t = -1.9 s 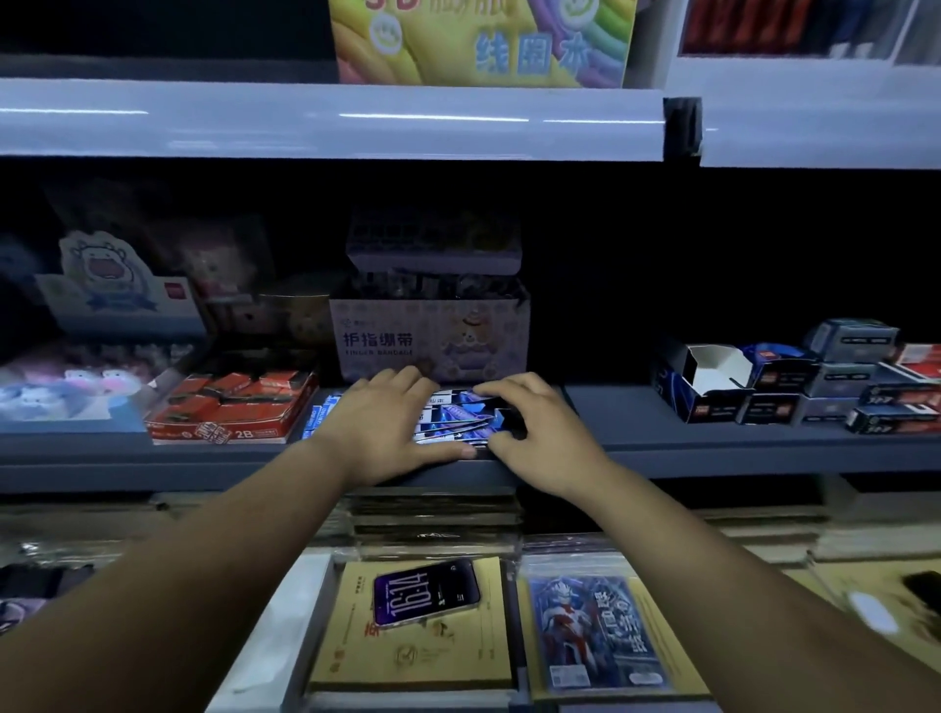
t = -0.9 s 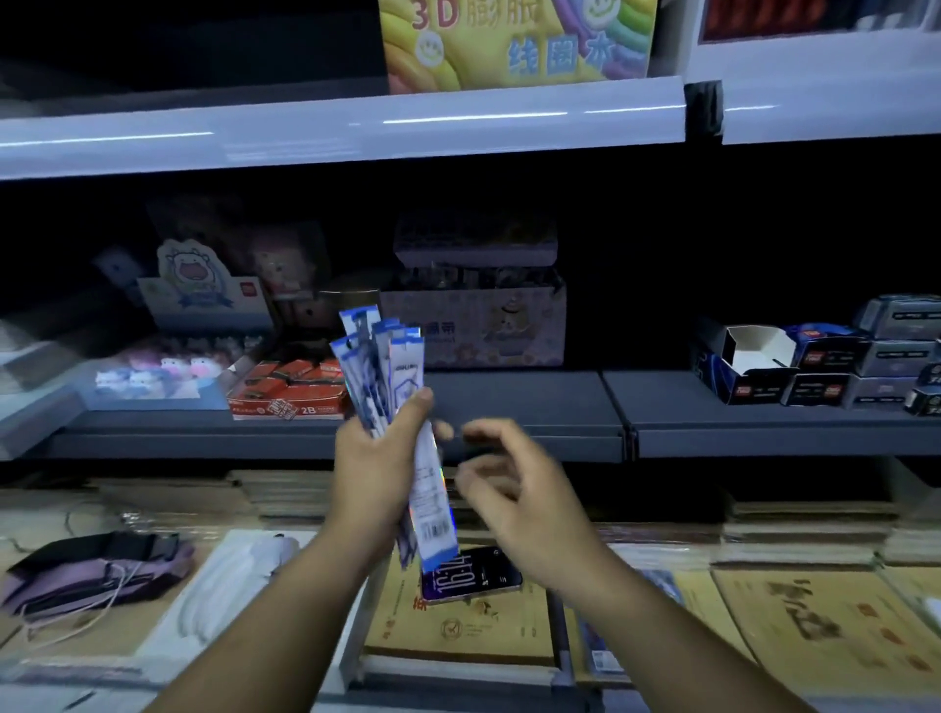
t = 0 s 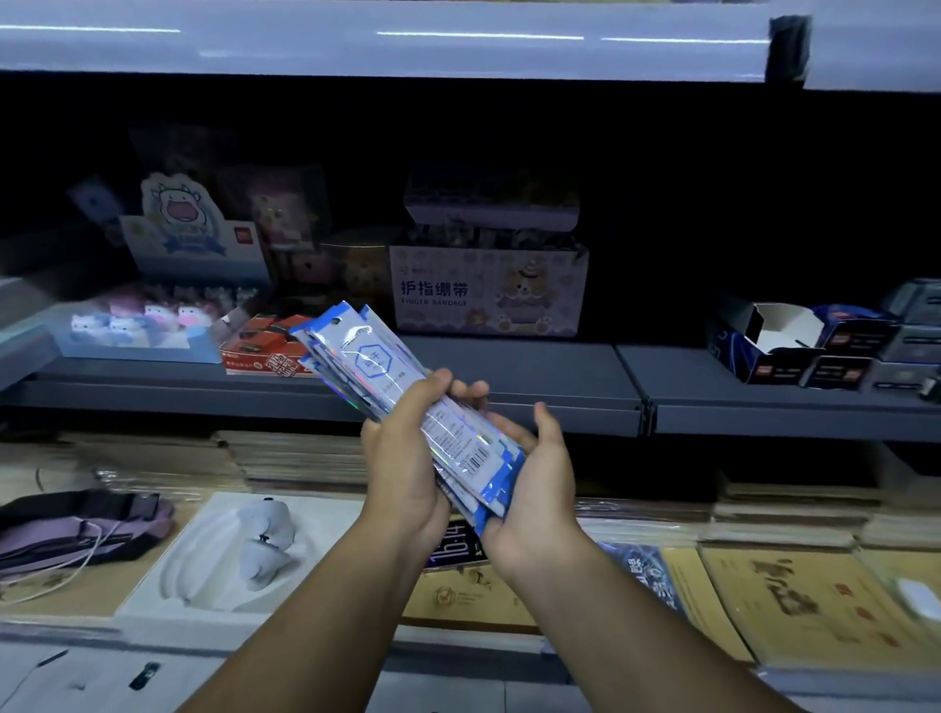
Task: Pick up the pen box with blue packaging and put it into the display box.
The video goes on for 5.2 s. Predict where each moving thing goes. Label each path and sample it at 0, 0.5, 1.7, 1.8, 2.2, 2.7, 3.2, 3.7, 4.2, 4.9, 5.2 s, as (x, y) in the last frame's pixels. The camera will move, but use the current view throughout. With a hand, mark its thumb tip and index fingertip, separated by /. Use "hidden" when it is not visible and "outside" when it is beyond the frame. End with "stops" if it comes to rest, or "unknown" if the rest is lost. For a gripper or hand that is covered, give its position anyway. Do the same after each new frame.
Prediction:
bundle of blue pen refill packets: (412, 415) (434, 390) (554, 345) (556, 344) (457, 325) (405, 434) (404, 466) (383, 445) (397, 463) (423, 473) (434, 465)
open blue and silver pen refill box: (759, 344) (759, 344) (762, 336) (758, 330) (609, 364) (530, 508) (490, 575) (468, 489) (462, 500) (467, 542) (477, 543)
blue pen refill packet: hidden hidden hidden hidden hidden hidden hidden hidden hidden (449, 469) (474, 447)
left hand: (463, 379)/(448, 381) (492, 388)/(464, 398) (570, 383)/(548, 368) (576, 380)/(555, 371) (519, 358)/(492, 332) (497, 492)/(491, 452) (469, 513)/(480, 466) (446, 465)/(439, 416) (455, 494)/(441, 447) (477, 524)/(451, 470) (485, 517)/(459, 467)
right hand: (526, 402)/(474, 415) (500, 423)/(489, 436) (802, 368)/(788, 355) (798, 357)/(790, 353) (745, 317)/(744, 336) (550, 382)/(581, 382) (508, 440)/(517, 437) (465, 452)/(469, 411) (472, 426)/(504, 352) (477, 432)/(472, 426) (511, 388)/(519, 372)

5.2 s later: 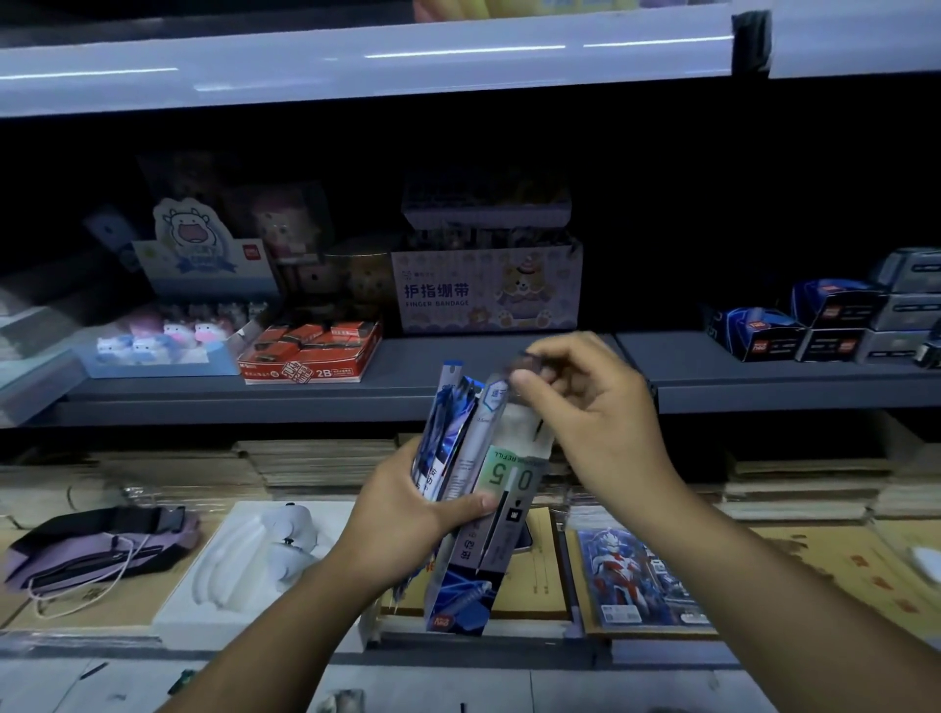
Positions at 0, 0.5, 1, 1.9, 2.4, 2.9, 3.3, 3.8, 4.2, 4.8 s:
bundle of blue pen refill packets: (445, 456) (446, 443) (453, 441) (405, 438) (421, 443) (429, 451) (431, 452) (429, 452) (431, 450) (401, 442)
open blue and silver pen refill box: (491, 526) (471, 504) (476, 492) (457, 481) (469, 494) (467, 517) (465, 523) (468, 518) (460, 523) (446, 494)
blue pen refill packet: (482, 434) (494, 413) (501, 419) (568, 374) hidden hidden hidden hidden hidden hidden
blue pen refill packet: hidden hidden hidden hidden hidden hidden hidden (476, 425) (501, 431) (558, 384)
left hand: (497, 501)/(470, 457) (479, 486)/(447, 447) (476, 485)/(439, 451) (454, 482)/(423, 435) (468, 492)/(436, 442) (473, 506)/(446, 453) (472, 507)/(448, 455) (473, 503)/(446, 458) (470, 503)/(445, 454) (445, 483)/(415, 445)
right hand: (513, 377)/(520, 361) (493, 375)/(508, 406) (518, 381)/(522, 381) (618, 339)/(594, 362) (499, 409)/(505, 362) (489, 412)/(480, 378) (485, 427)/(474, 425) (524, 364)/(515, 350) (528, 382)/(554, 374) (580, 352)/(594, 346)

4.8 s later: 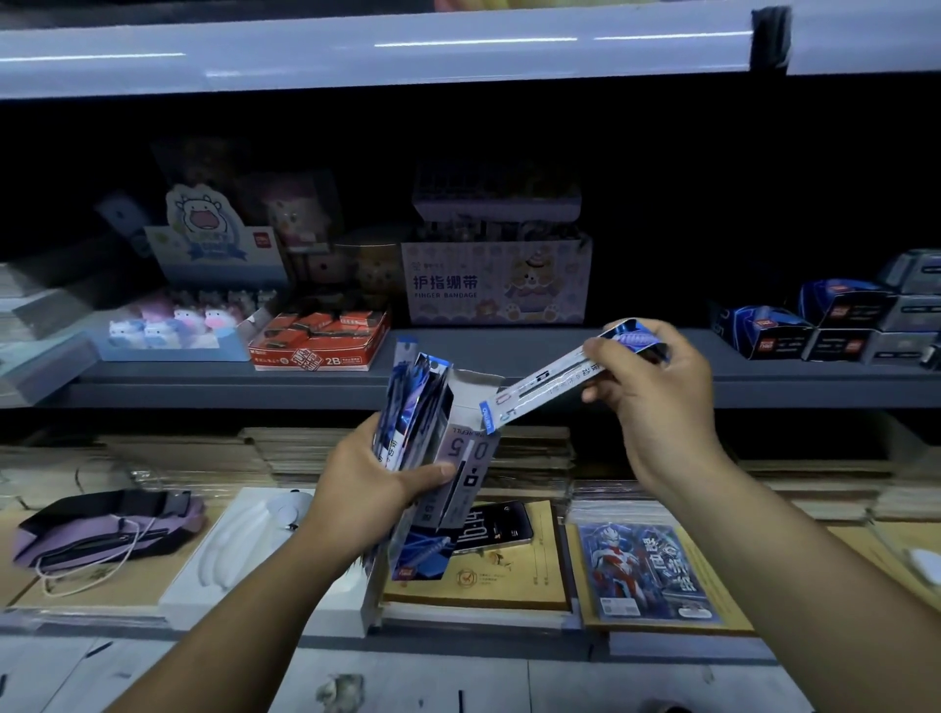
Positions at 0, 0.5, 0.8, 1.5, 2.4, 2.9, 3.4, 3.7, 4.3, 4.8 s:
bundle of blue pen refill packets: (409, 431) (432, 433) (437, 437) (444, 441) (443, 439) (441, 432) (419, 429) (426, 431) (436, 431) (460, 454)
open blue and silver pen refill box: (453, 482) (472, 487) (472, 496) (471, 510) (470, 506) (464, 504) (457, 487) (461, 489) (468, 487) (482, 517)
blue pen refill packet: (566, 376) (539, 407) hidden hidden hidden hidden hidden hidden hidden hidden
blue pen refill packet: hidden hidden hidden hidden (493, 410) (497, 408) (580, 364) (570, 380) (513, 440) hidden
left hand: (452, 471)/(423, 434) (471, 485)/(445, 437) (475, 491)/(450, 435) (478, 501)/(459, 445) (474, 492)/(452, 442) (474, 483)/(448, 435) (457, 475)/(433, 438) (460, 482)/(437, 440) (467, 486)/(444, 439) (484, 509)/(465, 452)
right hand: (589, 345)/(603, 340) (504, 414)/(525, 387) (506, 403)/(500, 369) (502, 415)/(499, 403) (552, 367)/(535, 357) (510, 386)/(510, 395) (615, 339)/(616, 336) (596, 355)/(594, 351) (517, 428)/(541, 432) (508, 402)/(505, 418)

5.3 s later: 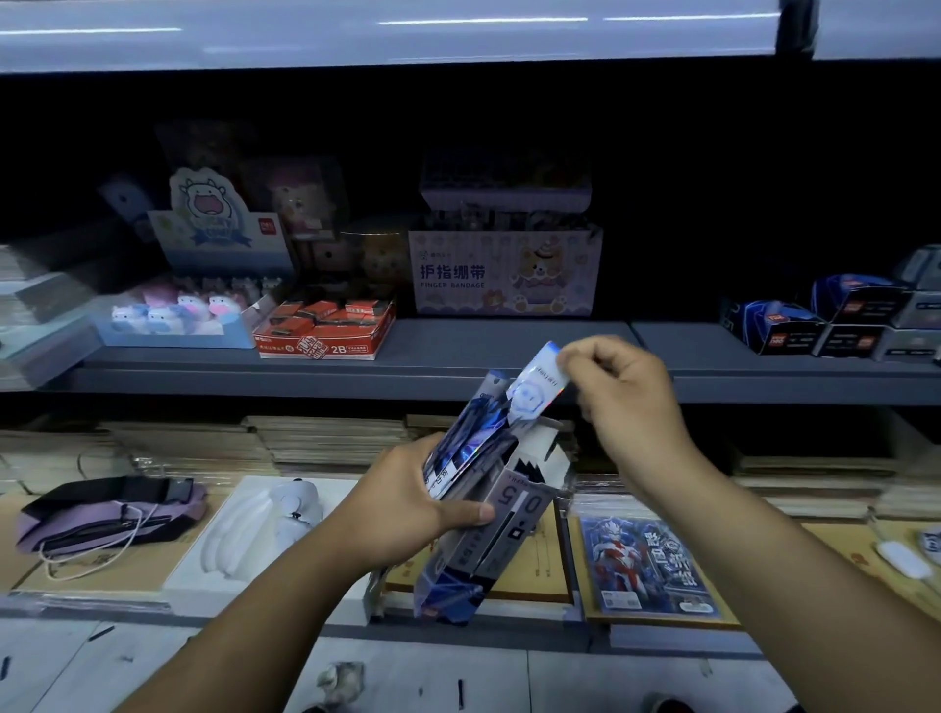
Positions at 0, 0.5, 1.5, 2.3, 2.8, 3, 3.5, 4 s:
bundle of blue pen refill packets: (465, 448) (455, 439) (417, 436) (455, 583) (491, 579) (487, 585) (513, 625) (510, 614)
open blue and silver pen refill box: (493, 529) (479, 518) (472, 488) (546, 632) (559, 617) (539, 617) (558, 686) (539, 688)
blue pen refill packet: (526, 397) (532, 369) (563, 383) hidden hidden hidden hidden hidden
left hand: (496, 508)/(483, 464) (488, 494)/(472, 449) (465, 479)/(445, 444) (529, 642)/(493, 577) (549, 651)/(509, 576) (522, 642)/(489, 571) (541, 688)/(521, 602) (547, 689)/(519, 599)
right hand: (559, 361)/(556, 380) (531, 369)/(527, 369) (595, 359)/(573, 328) (580, 539)/(575, 573) (601, 551)/(596, 542) (593, 544)/(594, 490) (559, 558)/(544, 562) (604, 520)/(598, 503)

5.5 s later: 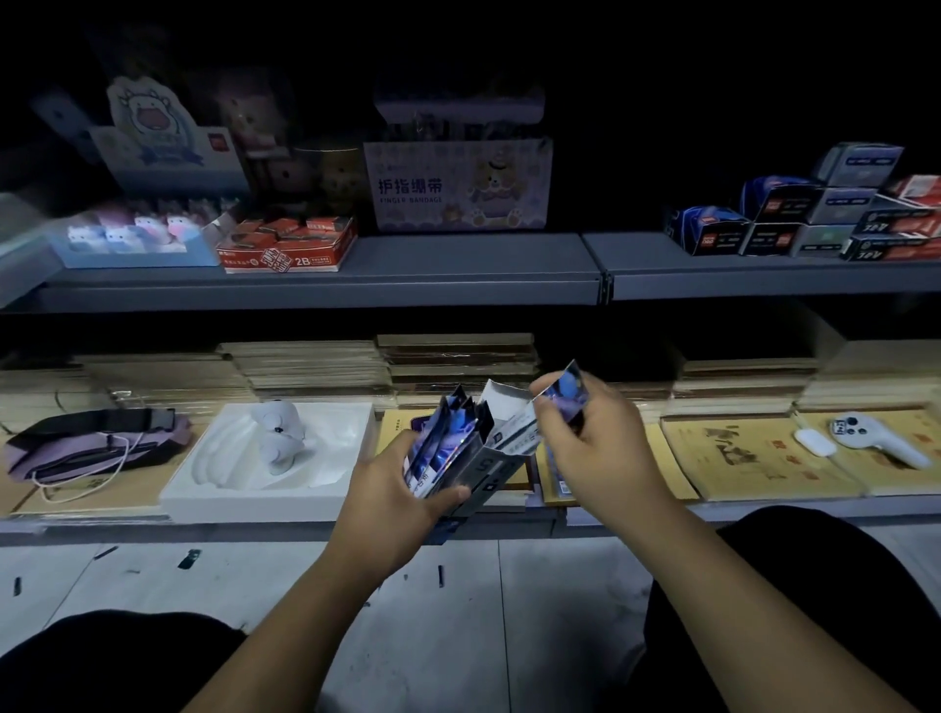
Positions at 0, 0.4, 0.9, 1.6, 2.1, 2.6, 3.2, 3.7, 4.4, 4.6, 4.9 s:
bundle of blue pen refill packets: (443, 448) (453, 454) (456, 473) (465, 463) (462, 470) (408, 444) (424, 439) (434, 446) (458, 480) stops
open blue and silver pen refill box: (479, 473) (491, 469) (484, 498) hidden hidden (455, 461) (477, 449) (482, 457) hidden hidden hidden
blue pen refill packet: hidden hidden hidden (467, 444) (466, 442) (563, 367) (516, 407) hidden hidden hidden hidden
left hand: (471, 484)/(441, 442) (470, 487)/(443, 441) (464, 497)/(446, 459) (467, 479)/(441, 450) (459, 479)/(436, 444) (447, 475)/(416, 439) (467, 482)/(430, 433) (467, 483)/(435, 437) (458, 491)/(448, 459) stops
right hand: (542, 396)/(535, 396) (517, 408)/(523, 380) (467, 445)/(494, 453) (504, 410)/(512, 432) (489, 413)/(518, 450) (612, 350)/(606, 354) (515, 423)/(539, 439) (511, 410)/(518, 425) (474, 443)/(490, 448) (478, 446)/(478, 435) (467, 451)/(483, 452)

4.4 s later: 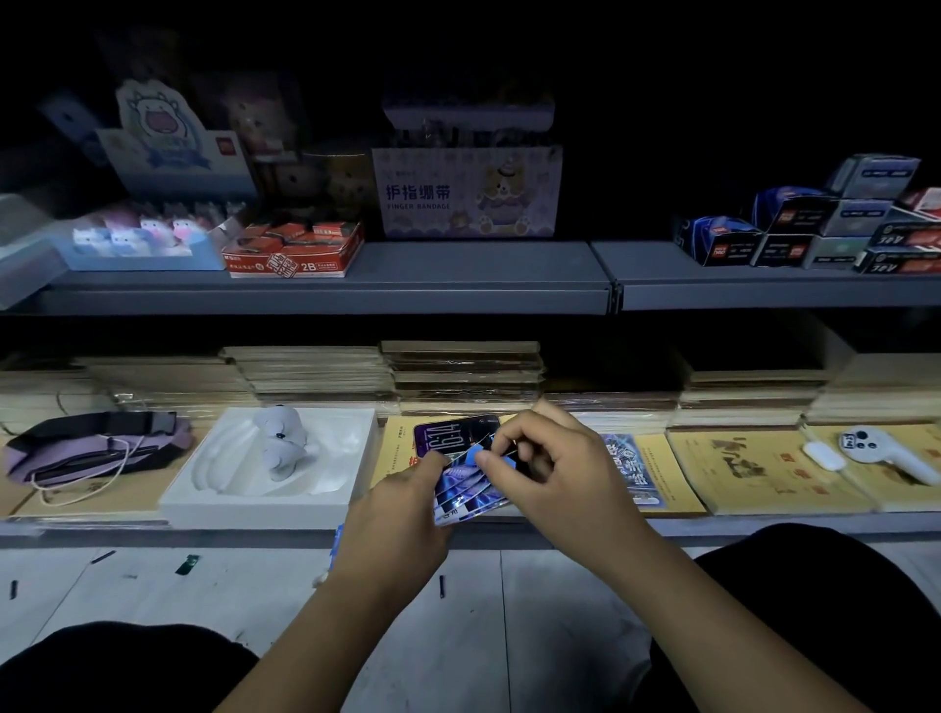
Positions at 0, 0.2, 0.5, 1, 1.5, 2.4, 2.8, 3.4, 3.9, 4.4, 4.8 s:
bundle of blue pen refill packets: (463, 492) (464, 495) (462, 495) (467, 477) (462, 499) (469, 477) (463, 476) (408, 453) (431, 452) (452, 482) (468, 490)
blue pen refill packet: hidden hidden hidden hidden hidden (485, 439) (494, 427) (560, 389) hidden hidden hidden
left hand: (463, 504)/(453, 470) (462, 505)/(452, 473) (467, 505)/(453, 470) (456, 488)/(444, 470) (453, 503)/(450, 473) (452, 485)/(436, 458) (445, 485)/(428, 456) (459, 488)/(423, 439) (475, 498)/(437, 444) (473, 506)/(453, 465) (465, 504)/(449, 478)
right hand: (481, 455)/(497, 461) (485, 459)/(485, 448) (474, 464)/(490, 464) (501, 439)/(524, 472) (469, 460)/(513, 474) (536, 397)/(524, 425) (530, 404)/(532, 425) (589, 372)/(589, 397) (514, 426)/(519, 422) (473, 445)/(483, 442) (491, 435)/(507, 453)

